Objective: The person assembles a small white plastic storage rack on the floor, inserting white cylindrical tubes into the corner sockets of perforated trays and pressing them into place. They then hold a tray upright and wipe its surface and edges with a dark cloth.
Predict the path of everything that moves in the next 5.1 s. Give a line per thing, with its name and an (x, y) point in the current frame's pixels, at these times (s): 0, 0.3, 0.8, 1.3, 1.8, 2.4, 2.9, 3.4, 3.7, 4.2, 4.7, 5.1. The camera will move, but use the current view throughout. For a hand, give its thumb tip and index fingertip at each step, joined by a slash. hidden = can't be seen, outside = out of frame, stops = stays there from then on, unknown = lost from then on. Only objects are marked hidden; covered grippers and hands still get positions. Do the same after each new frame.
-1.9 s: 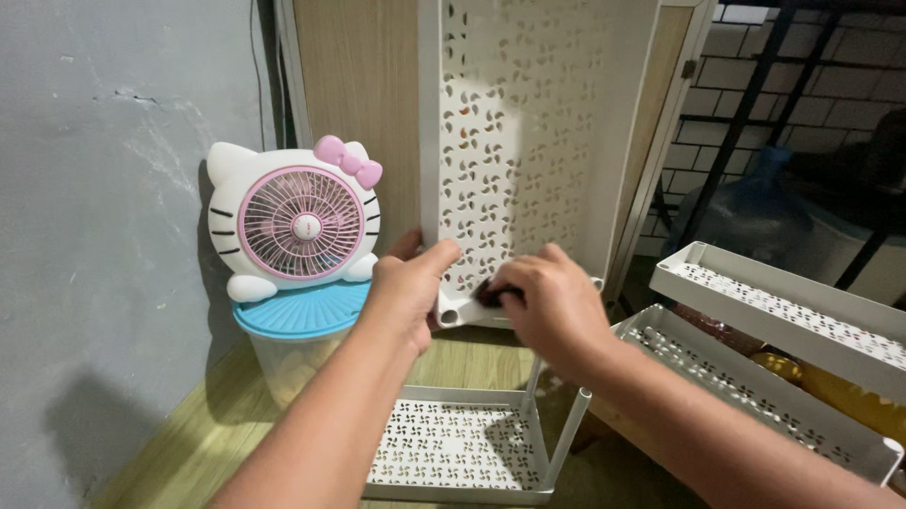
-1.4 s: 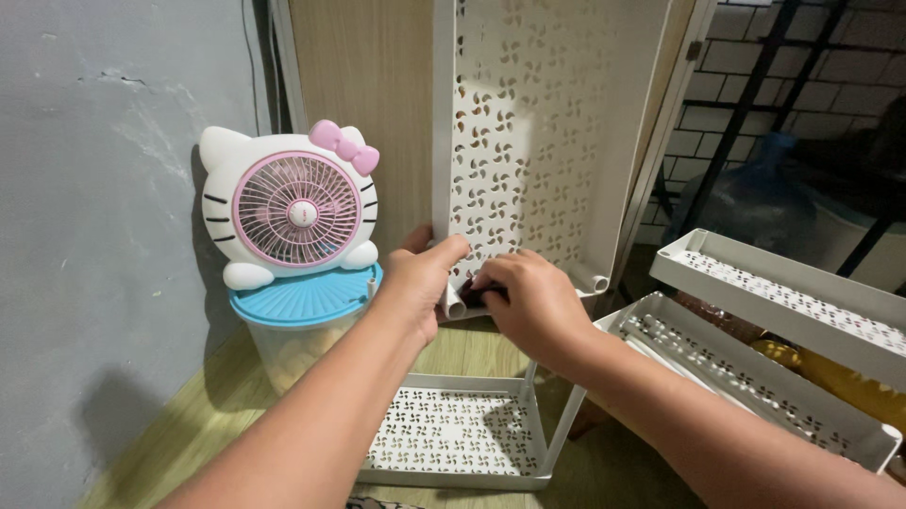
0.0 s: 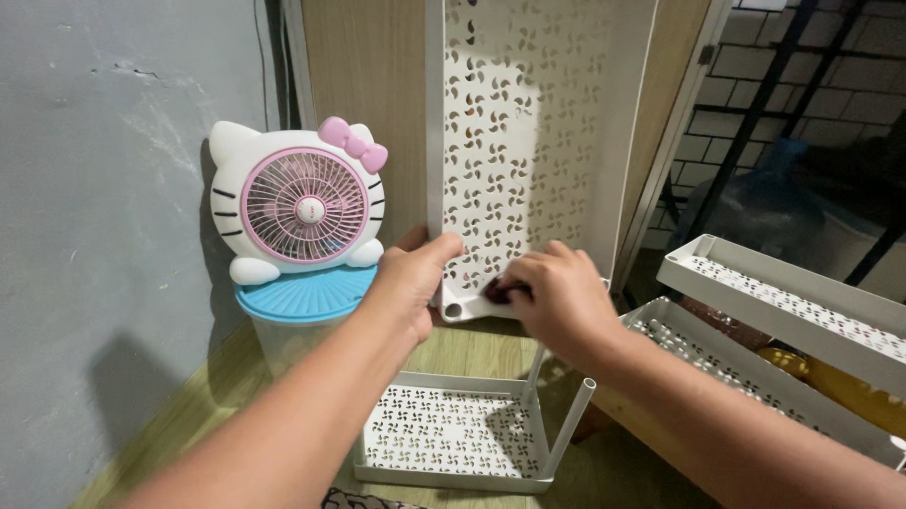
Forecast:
dark red and black cloth: (500, 290) (502, 286) (523, 282) (526, 281) (479, 289) (477, 295) (492, 288) (503, 281) (485, 285) (520, 274) (514, 282) (543, 280)
left hand: (459, 244)/(459, 229) (461, 241)/(460, 228) (459, 240)/(455, 231) (455, 241)/(455, 226) (471, 232)/(465, 215) (463, 235)/(450, 218) (461, 225)/(437, 212) (462, 232)/(457, 213) (462, 230)/(457, 216) (459, 233)/(450, 214) (467, 237)/(457, 219) (457, 240)/(448, 220)
right hand: (519, 295)/(510, 289) (514, 288)/(506, 279) (536, 285)/(530, 275) (541, 283)/(532, 277) (493, 291)/(485, 285) (494, 302)/(487, 294) (509, 290)/(500, 283) (516, 284)/(507, 279) (500, 290)/(487, 281) (528, 276)/(515, 270) (523, 289)/(512, 280) (556, 280)/(545, 280)

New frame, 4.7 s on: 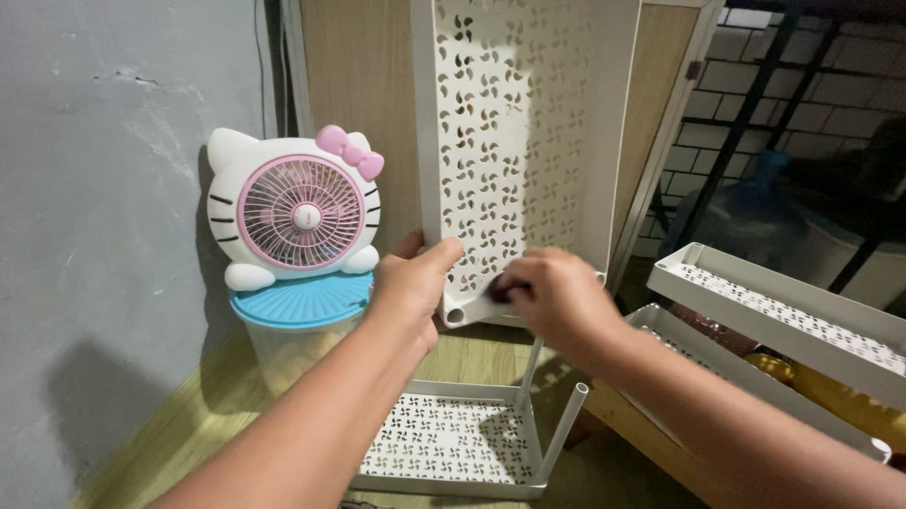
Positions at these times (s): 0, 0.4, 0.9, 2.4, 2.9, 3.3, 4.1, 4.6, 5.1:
white perforated plastic tray: (518, 141) (514, 142) (521, 143) (535, 149) (524, 141) (513, 143) (520, 138) (484, 156) (513, 189)
dark red and black cloth: (504, 288) (532, 286) (540, 291) (487, 305) (506, 295) (522, 287) (488, 299) (598, 280) (566, 288)
left hand: (458, 245)/(448, 227) (448, 247)/(440, 227) (446, 240)/(441, 223) (463, 246)/(459, 229) (461, 246)/(457, 230) (450, 248)/(444, 231) (453, 247)/(451, 230) (402, 227)/(406, 226) (395, 206)/(397, 195)
right hand: (513, 296)/(502, 286) (546, 286)/(535, 287) (553, 281)/(544, 277) (508, 305)/(495, 298) (523, 295)/(511, 288) (536, 291)/(527, 284) (507, 299)/(492, 292) (619, 279)/(608, 274) (564, 251)/(555, 267)

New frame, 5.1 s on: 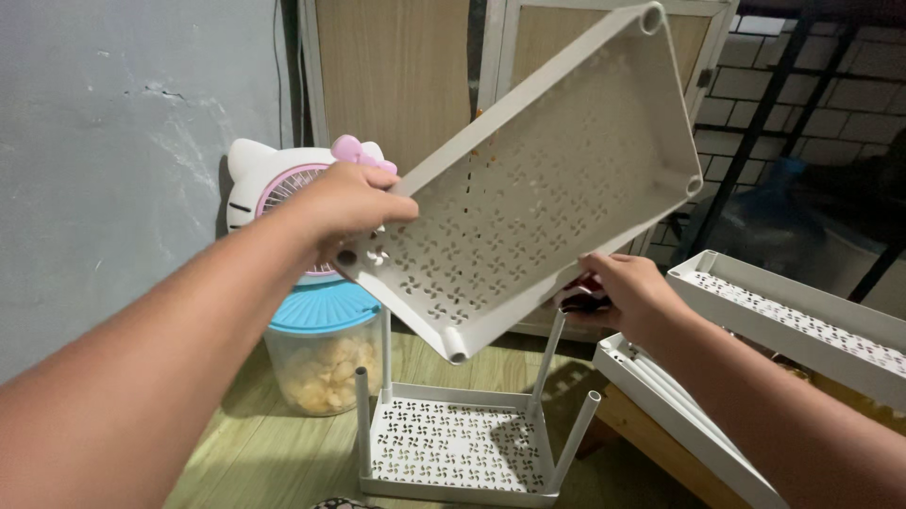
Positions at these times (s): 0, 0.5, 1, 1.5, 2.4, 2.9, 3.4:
white perforated plastic tray: (531, 198) (553, 181) (505, 213) (545, 216) (544, 188) (548, 189) (562, 194)
dark red and black cloth: (583, 296) (556, 289) (558, 312) (570, 294) (474, 291) (487, 290) (500, 288)
left hand: (416, 215)/(418, 204) (431, 223)/(395, 190) (380, 236)/(402, 255) (411, 231)/(424, 243) (431, 219)/(434, 227) (436, 221)/(427, 219) (440, 222)/(442, 232)
right hand: (581, 259)/(573, 275) (571, 268)/(561, 274) (575, 286)/(571, 293) (577, 289)/(556, 287) (494, 309)/(475, 294) (499, 298)/(489, 291) (512, 295)/(507, 287)

